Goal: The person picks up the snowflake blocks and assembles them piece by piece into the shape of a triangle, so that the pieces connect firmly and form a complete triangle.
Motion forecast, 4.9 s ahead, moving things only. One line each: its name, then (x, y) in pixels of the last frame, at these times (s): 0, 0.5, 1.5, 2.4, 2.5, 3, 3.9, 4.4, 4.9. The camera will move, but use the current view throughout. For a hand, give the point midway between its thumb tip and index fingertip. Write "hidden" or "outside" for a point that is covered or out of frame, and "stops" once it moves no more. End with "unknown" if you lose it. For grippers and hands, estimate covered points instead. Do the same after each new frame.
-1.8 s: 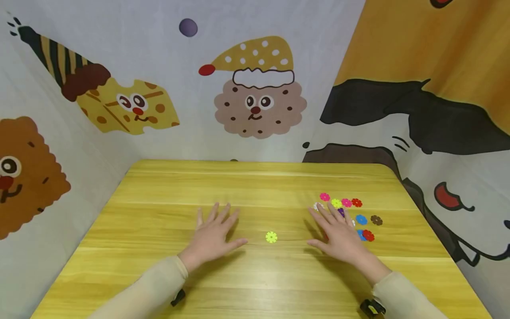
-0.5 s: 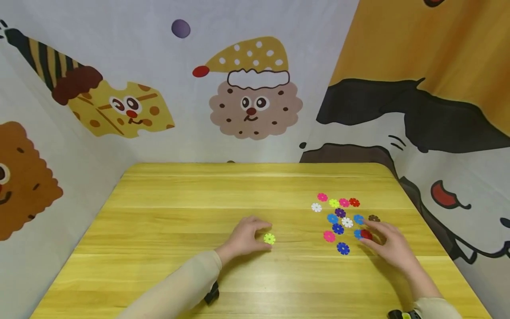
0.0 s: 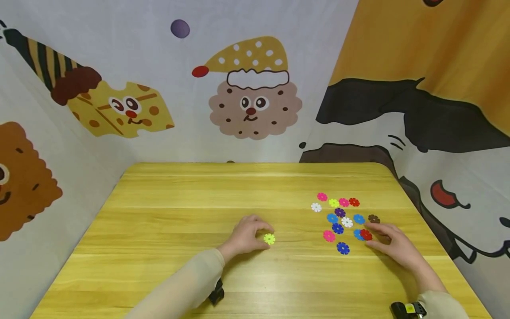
yellow snowflake block: (269, 238) (267, 238) (265, 233) (271, 227) (272, 227) (273, 228) (269, 224) (263, 223) (257, 222)
red snowflake block: (366, 235) (366, 234) (371, 230) (297, 222) (291, 222) (283, 224) (277, 222) (274, 222) (268, 221)
left hand: (273, 241) (269, 241) (269, 236) (273, 229) (274, 228) (275, 228) (271, 223) (275, 224) (270, 225)
right hand: (368, 234) (367, 234) (373, 231) (298, 225) (293, 224) (286, 227) (280, 224) (278, 224) (295, 224)

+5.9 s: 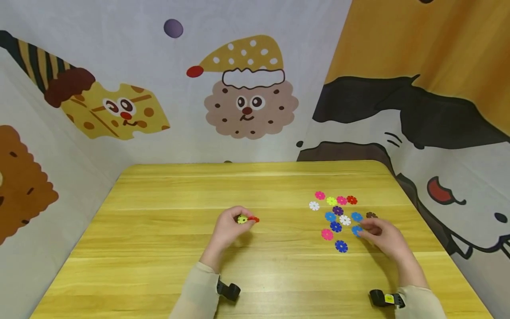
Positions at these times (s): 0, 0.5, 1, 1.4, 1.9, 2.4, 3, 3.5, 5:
yellow snowflake block: (242, 219) (243, 221) (244, 222) (248, 223) (254, 225) (254, 225) (255, 222) (257, 223) (241, 221)
red snowflake block: (253, 219) (255, 221) (256, 221) (260, 222) (266, 225) (266, 225) (265, 222) (265, 221) (249, 219)
light blue snowflake block: (358, 230) (358, 231) (348, 224) (311, 221) (283, 222) (277, 224) (274, 221) (273, 222) (258, 221)
left hand: (255, 222) (255, 225) (256, 225) (261, 226) (268, 228) (270, 228) (272, 222) (276, 223) (260, 223)
right hand: (361, 230) (360, 232) (349, 223) (313, 220) (284, 222) (279, 224) (276, 220) (277, 221) (381, 219)

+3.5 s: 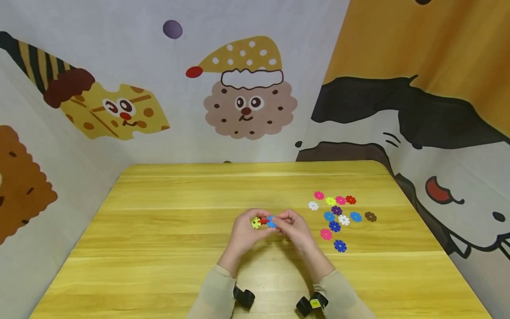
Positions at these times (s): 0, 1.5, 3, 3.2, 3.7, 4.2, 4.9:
yellow snowflake block: (256, 222) (240, 220) (242, 223) (243, 223) (245, 224) (251, 224) (251, 223)
red snowflake block: (264, 221) (248, 219) (250, 220) (251, 221) (253, 222) (259, 222) (259, 221)
light blue snowflake block: (272, 222) (257, 220) (259, 222) (260, 223) (261, 223) (267, 224) (267, 223)
brown snowflake block: (371, 216) (371, 216) (371, 219) (361, 219) (315, 216) (284, 223) (277, 222)
left hand: (275, 223) (259, 223) (260, 225) (260, 225) (263, 225) (269, 225) (269, 224)
right hand: (276, 221) (380, 218) (376, 220) (366, 219) (320, 217) (290, 224) (282, 224)

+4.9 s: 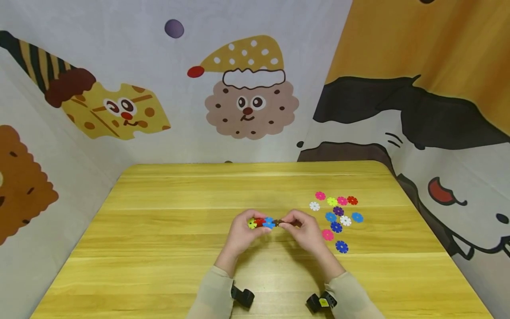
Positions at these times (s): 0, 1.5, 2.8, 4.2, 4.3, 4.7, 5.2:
yellow snowflake block: (253, 223) (251, 225) (247, 213) (237, 210) stops
red snowflake block: (260, 222) (259, 222) (257, 216) (246, 212) stops
light blue snowflake block: (269, 223) (268, 224) (266, 218) (254, 214) stops
brown snowflake block: (278, 222) (277, 224) (275, 219) (264, 216) stops
dark blue snowflake block: (341, 246) (341, 246) (341, 246) (341, 246) (341, 246) (343, 244) (320, 232)
left hand: (271, 224) (270, 224) (270, 216) (259, 214) stops
right hand: (283, 225) (283, 226) (281, 223) (343, 246) (342, 247) (344, 245) (323, 231)

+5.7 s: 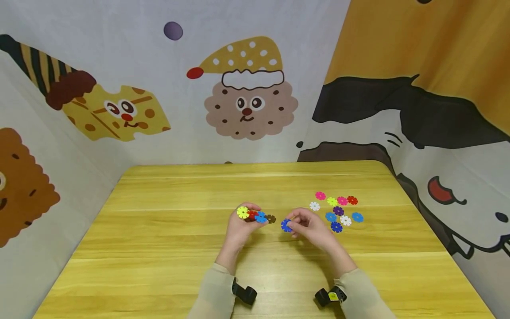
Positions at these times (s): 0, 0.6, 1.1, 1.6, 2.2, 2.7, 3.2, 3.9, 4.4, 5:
yellow snowflake block: (243, 213) (245, 213) (244, 213) (245, 206) (257, 191) (261, 191) (261, 190) stops
red snowflake block: (253, 214) (254, 215) (253, 216) (253, 210) (261, 197) (264, 197) (262, 195) stops
light blue snowflake block: (261, 217) (263, 218) (262, 219) (260, 215) (265, 203) (265, 203) (264, 203) stops
brown snowflake block: (271, 219) (273, 220) (272, 221) (268, 220) (270, 209) (268, 210) (266, 210) (262, 208) stops
dark blue snowflake block: (287, 225) (281, 223) (280, 222) (274, 227) (274, 216) (269, 218) (267, 218) (263, 216) stops
right hand: (290, 224) (283, 221) (280, 221) (277, 224) (278, 215) (274, 216) (280, 217) (331, 226) (330, 232) (328, 235)

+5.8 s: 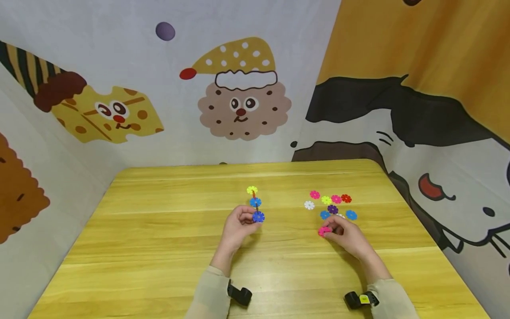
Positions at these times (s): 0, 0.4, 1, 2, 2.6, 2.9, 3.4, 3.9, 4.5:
dark blue snowflake block: (258, 216) (260, 217) (261, 218) (259, 216) (258, 216) (254, 217) (250, 216) stops
pink snowflake block: (324, 230) (295, 224) (272, 217) (269, 215) (267, 214) (263, 215) stops
right hand: (324, 232) (297, 226) (274, 218) (273, 216) (272, 215) (269, 216) (277, 215) (322, 211) (355, 212)

